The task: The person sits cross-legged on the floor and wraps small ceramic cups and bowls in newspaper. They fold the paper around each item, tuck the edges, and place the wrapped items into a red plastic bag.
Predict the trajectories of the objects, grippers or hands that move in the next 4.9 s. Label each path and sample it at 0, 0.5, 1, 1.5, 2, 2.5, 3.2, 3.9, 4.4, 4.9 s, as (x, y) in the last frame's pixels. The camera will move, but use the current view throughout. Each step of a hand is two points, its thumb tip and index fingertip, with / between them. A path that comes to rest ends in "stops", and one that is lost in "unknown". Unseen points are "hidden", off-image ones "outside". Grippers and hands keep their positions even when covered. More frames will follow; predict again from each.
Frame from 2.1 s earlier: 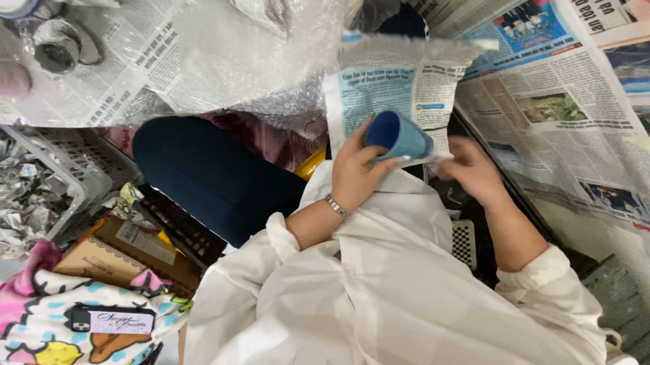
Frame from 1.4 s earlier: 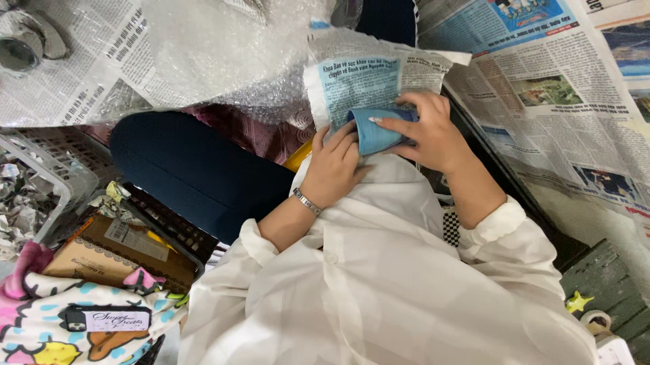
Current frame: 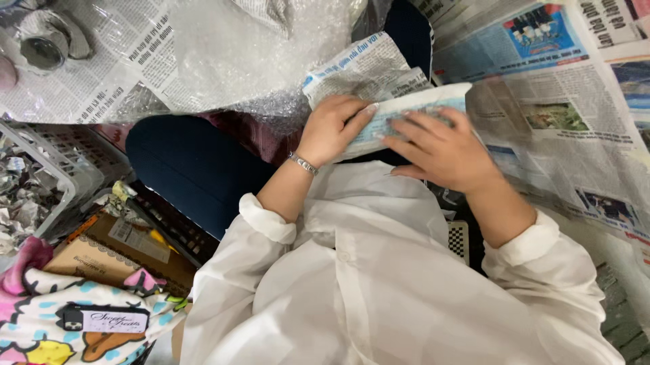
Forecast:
blue ceramic cup: hidden hidden hidden (383, 183) (377, 185) (361, 165) hidden hidden hidden hidden
newspaper wrapping sheet: (386, 99) (364, 120) (367, 118) (397, 135) (385, 137) (375, 130) (378, 120) (384, 113) (373, 121) (379, 117)
left hand: (369, 114)/(368, 109) (361, 120)/(365, 112) (354, 139)/(363, 132) (388, 165)/(381, 171) (378, 171)/(383, 156) (381, 204)/(391, 172) (381, 190)/(386, 151) (382, 157)/(374, 131) (374, 171)/(371, 143) (369, 139)/(374, 112)
right hand: (395, 167)/(389, 133) (395, 169)/(371, 147) (404, 168)/(378, 150) (401, 211)/(397, 174) (393, 204)/(380, 170) (391, 180)/(379, 158) (402, 174)/(391, 140) (385, 183)/(376, 153) (387, 172)/(380, 133) (389, 163)/(396, 132)

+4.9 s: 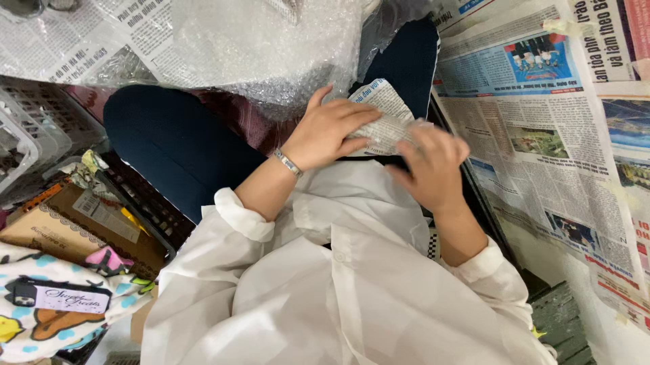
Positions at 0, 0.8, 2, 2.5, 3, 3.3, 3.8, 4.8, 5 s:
newspaper wrapping sheet: (382, 120) (377, 85) outside outside outside outside outside outside outside
left hand: (369, 141)/(378, 114) (324, 149)/(318, 125) outside outside outside outside outside outside outside
right hand: (385, 168)/(397, 138) (376, 121)/(405, 78) outside outside outside outside outside outside outside

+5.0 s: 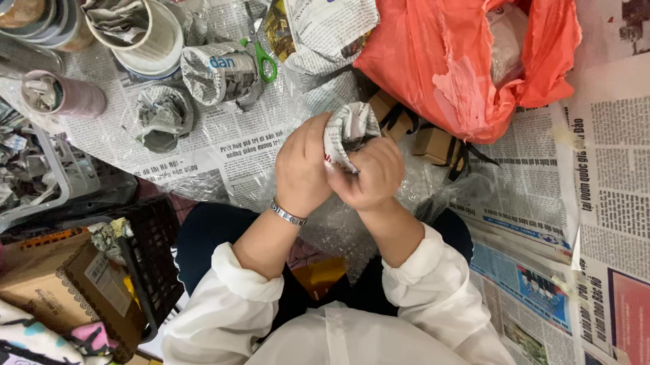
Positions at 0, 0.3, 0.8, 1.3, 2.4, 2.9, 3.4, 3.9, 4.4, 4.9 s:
newspaper wrapping sheet: (350, 132) (347, 131) (353, 142) (351, 133) (354, 179) (352, 175) (343, 160) (342, 162) (340, 159) (340, 155)
left hand: (340, 148)/(326, 109) (348, 150)/(328, 108) (336, 147)/(341, 112) (353, 157)/(334, 109) (350, 201)/(355, 147) (351, 197)/(347, 138) (361, 182)/(334, 127) (354, 179)/(336, 124) stops
right hand: (334, 152)/(350, 156) (342, 140)/(357, 160) (326, 183)/(334, 155) (340, 155)/(363, 139) (370, 166)/(337, 111) (353, 166)/(342, 113) (345, 199)/(324, 136) (354, 172)/(346, 111) (350, 155)/(342, 120) (349, 156)/(348, 118)

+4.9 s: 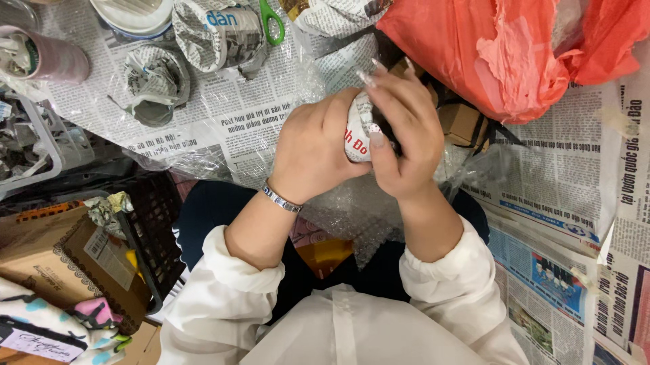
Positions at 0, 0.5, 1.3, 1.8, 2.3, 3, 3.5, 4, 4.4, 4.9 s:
newspaper wrapping sheet: (361, 129) (366, 134) (383, 95) (355, 178) (353, 172) (297, 104) (331, 129) (354, 121) (343, 137) (335, 137)
left hand: (369, 153)/(356, 89) (358, 156)/(359, 93) (380, 162)/(315, 103) (370, 150)/(365, 84) (373, 153)/(372, 130) (339, 131)/(319, 81) (344, 116)/(330, 84) (359, 134)/(340, 92) (361, 137)/(344, 94) (352, 128)/(338, 100)
right hand: (373, 129)/(374, 86) (358, 125)/(361, 79) (467, 95)/(440, 75) (393, 125)/(371, 117) (425, 81)/(355, 81) (409, 115)/(409, 77) (326, 163)/(336, 127) (364, 120)/(372, 109) (362, 131)/(343, 106) (338, 132)/(326, 112)

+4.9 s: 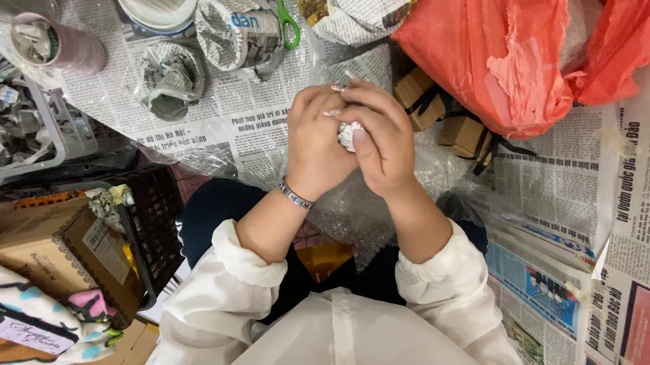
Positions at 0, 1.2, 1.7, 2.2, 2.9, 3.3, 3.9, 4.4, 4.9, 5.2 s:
newspaper wrapping sheet: (349, 136) (368, 165) (367, 167) (365, 157) (392, 103) (329, 123) (348, 131) (337, 127) (324, 112) (337, 116)
left hand: (365, 129)/(354, 101) (376, 177)/(396, 144) (387, 191)/(395, 148) (387, 173)/(377, 136) (364, 168)/(343, 79) (306, 93)/(307, 107) (320, 102)/(321, 76) (312, 94)/(334, 105) (296, 94)/(300, 81) (301, 94)/(321, 82)
right hand: (354, 129)/(343, 111) (400, 162)/(357, 102) (402, 162)/(352, 96) (393, 140)/(345, 78) (358, 131)/(448, 48) (344, 150)/(358, 111) (342, 155)/(364, 136) (315, 169)/(330, 152) (317, 182)/(379, 100) (323, 154)/(396, 76)

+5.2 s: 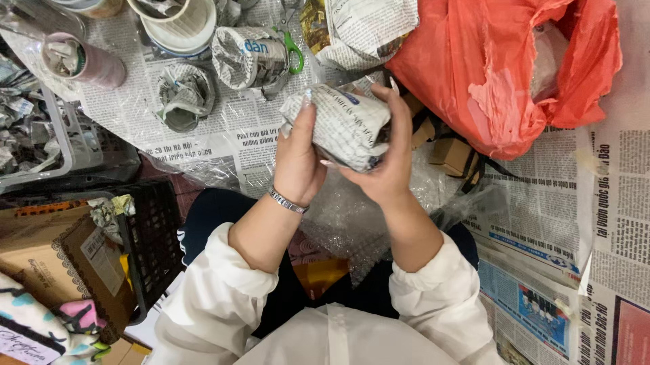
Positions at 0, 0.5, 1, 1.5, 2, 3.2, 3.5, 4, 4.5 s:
newspaper wrapping sheet: (338, 126) (329, 140) (301, 133) (328, 126) (341, 123) (348, 126) (344, 118) (313, 136) (312, 122)
left hand: (306, 106)/(324, 96) (295, 128)/(313, 94) (225, 125)/(272, 108) (263, 124)/(285, 85) (280, 122)/(310, 84) (281, 118)/(308, 83) (281, 110)/(306, 101) (295, 112)/(313, 113) (294, 105)/(314, 105)
right hand: (325, 162)/(393, 90) (325, 178)/(370, 115) (298, 164)/(345, 111) (320, 156)/(369, 100) (350, 155)/(398, 87) (377, 156)/(382, 95) (338, 159)/(366, 98) (311, 166)/(306, 125) (315, 158)/(303, 118)

